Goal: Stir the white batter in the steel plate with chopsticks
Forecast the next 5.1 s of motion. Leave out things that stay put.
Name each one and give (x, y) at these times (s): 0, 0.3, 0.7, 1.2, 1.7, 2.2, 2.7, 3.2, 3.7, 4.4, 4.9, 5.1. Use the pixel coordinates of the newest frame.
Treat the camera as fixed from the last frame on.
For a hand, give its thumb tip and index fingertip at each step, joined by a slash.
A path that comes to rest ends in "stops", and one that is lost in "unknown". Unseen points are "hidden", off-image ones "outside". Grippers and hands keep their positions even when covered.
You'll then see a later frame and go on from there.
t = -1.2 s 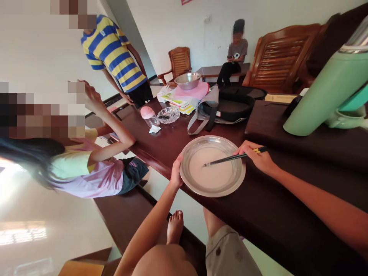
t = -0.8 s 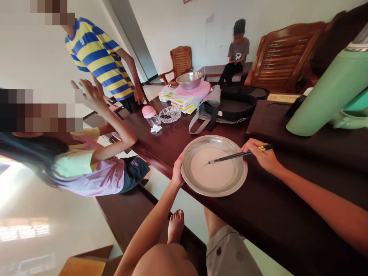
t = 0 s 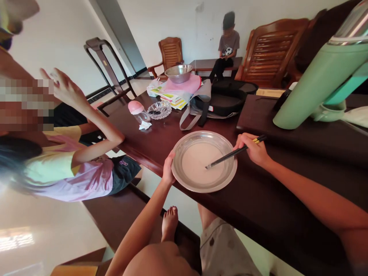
pair of black chopsticks: (236, 153) (237, 150) (235, 153) (228, 149) (236, 149) (226, 154) (236, 148) (226, 154) (235, 149) (235, 151) (227, 150) (229, 155)
left hand: (176, 151)/(182, 148) (176, 152)/(182, 149) (176, 151)/(181, 148) (175, 152)/(181, 147) (176, 153)/(181, 148) (172, 150)/(181, 149) (171, 149)/(180, 149) (169, 150)/(179, 149) (172, 153)/(176, 154) (172, 150)/(179, 151) (171, 149)/(180, 147) (171, 149)/(180, 147)
right hand: (240, 136)/(238, 149) (241, 136)/(239, 148) (240, 136)/(239, 148) (235, 139)/(234, 148) (241, 136)/(240, 148) (234, 142)/(232, 151) (240, 135)/(239, 147) (235, 141)/(234, 151) (240, 136)/(238, 148) (239, 137)/(237, 149) (236, 139)/(235, 149) (236, 139)/(235, 151)

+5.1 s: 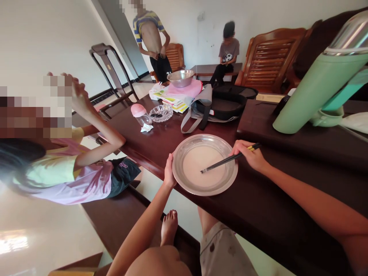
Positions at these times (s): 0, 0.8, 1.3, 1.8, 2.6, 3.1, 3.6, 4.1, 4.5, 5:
pair of black chopsticks: (230, 159) (232, 153) (228, 160) (235, 153) (226, 159) (235, 156) (229, 154) (234, 159) (229, 159) (237, 154)

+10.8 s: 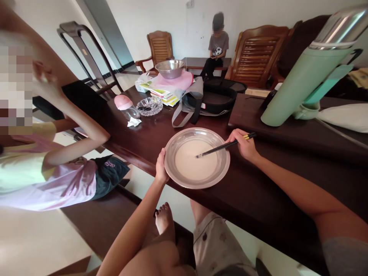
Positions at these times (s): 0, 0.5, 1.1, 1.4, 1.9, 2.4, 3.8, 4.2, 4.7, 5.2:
pair of black chopsticks: (225, 146) (220, 151) (222, 151) (225, 150) (223, 144) (230, 146) (228, 147) (222, 150) (225, 143) (222, 150)

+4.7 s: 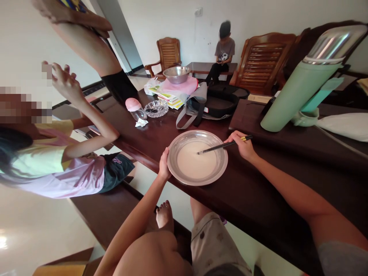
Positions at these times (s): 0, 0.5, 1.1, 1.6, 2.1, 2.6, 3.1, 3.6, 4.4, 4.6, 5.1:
pair of black chopsticks: (224, 145) (221, 151) (225, 150) (222, 147) (226, 149) (220, 150) (226, 149) (220, 151) (224, 146) (220, 153) (225, 147)

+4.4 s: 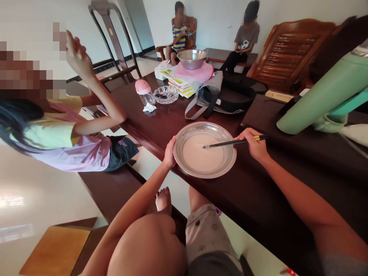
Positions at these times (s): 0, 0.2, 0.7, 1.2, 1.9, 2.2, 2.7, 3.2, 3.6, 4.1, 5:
pair of black chopsticks: (234, 142) (229, 149) (236, 143) (231, 148) (228, 146) (230, 148) (234, 143) (231, 149) (231, 145) (237, 147) (237, 145)

